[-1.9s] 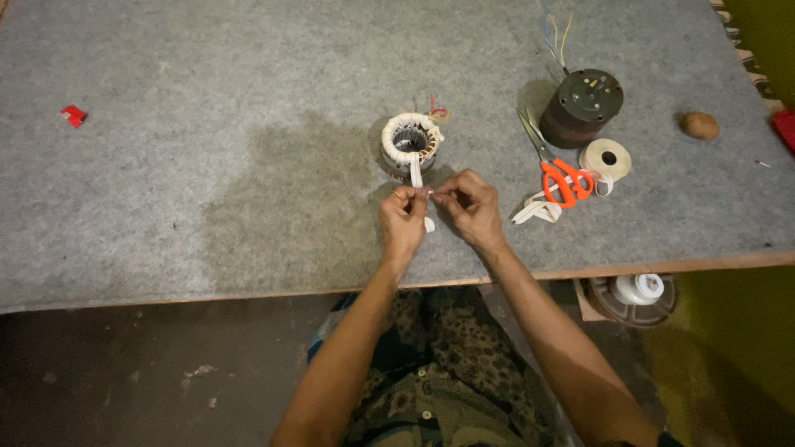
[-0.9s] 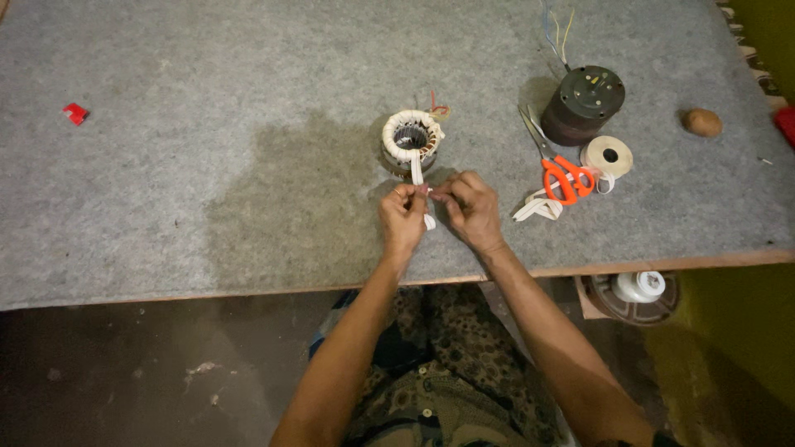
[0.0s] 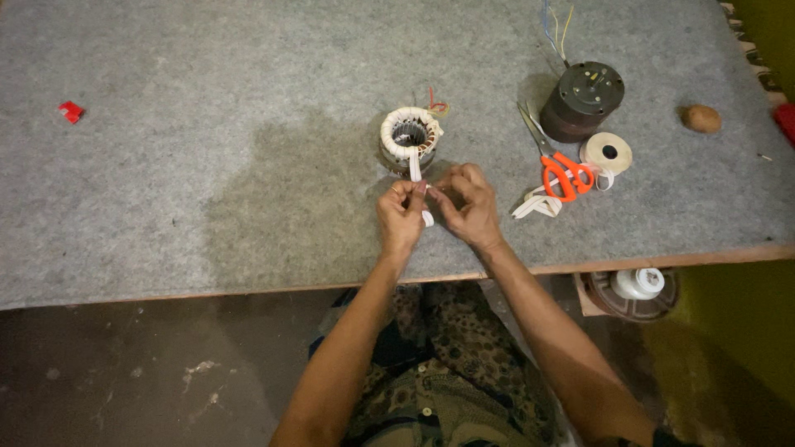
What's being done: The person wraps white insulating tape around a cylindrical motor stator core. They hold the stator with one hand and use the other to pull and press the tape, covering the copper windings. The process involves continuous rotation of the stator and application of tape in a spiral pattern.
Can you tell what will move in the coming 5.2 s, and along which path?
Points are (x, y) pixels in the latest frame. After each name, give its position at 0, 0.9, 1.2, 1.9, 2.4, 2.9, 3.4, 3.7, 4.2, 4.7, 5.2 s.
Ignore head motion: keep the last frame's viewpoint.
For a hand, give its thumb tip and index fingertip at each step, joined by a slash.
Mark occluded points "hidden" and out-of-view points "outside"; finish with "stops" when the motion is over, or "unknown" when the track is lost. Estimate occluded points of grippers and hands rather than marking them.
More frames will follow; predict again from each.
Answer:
white insulating tape strip: (417, 180) (418, 181) (418, 181) (419, 180) (418, 179) (417, 181) (418, 206) (420, 201) (432, 179) (424, 155) (422, 152)
left hand: (423, 184)/(424, 193) (421, 183)/(423, 192) (422, 183)/(424, 193) (425, 186)/(426, 190) (422, 183)/(424, 191) (431, 193)/(431, 193) (413, 173)/(414, 180) (419, 174)/(419, 174) (438, 181)/(437, 185) (437, 172)/(401, 132) (436, 175)/(405, 141)
right hand: (434, 193)/(441, 186) (435, 196)/(444, 185) (439, 198)/(437, 188) (439, 185)/(446, 194) (436, 193)/(440, 187) (440, 189)/(447, 186) (436, 179)/(436, 151) (421, 175)/(411, 157) (421, 161)/(413, 149) (422, 136)/(417, 134) (423, 131)/(420, 131)

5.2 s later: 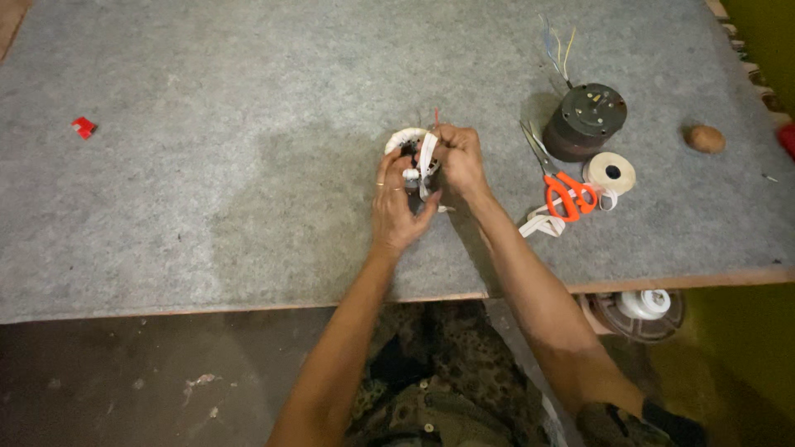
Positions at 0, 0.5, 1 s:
left hand: (438, 191)/(407, 158) (411, 178)/(405, 155) (419, 171)/(417, 155)
right hand: (425, 147)/(422, 147) (429, 151)/(424, 152) (432, 171)/(426, 164)

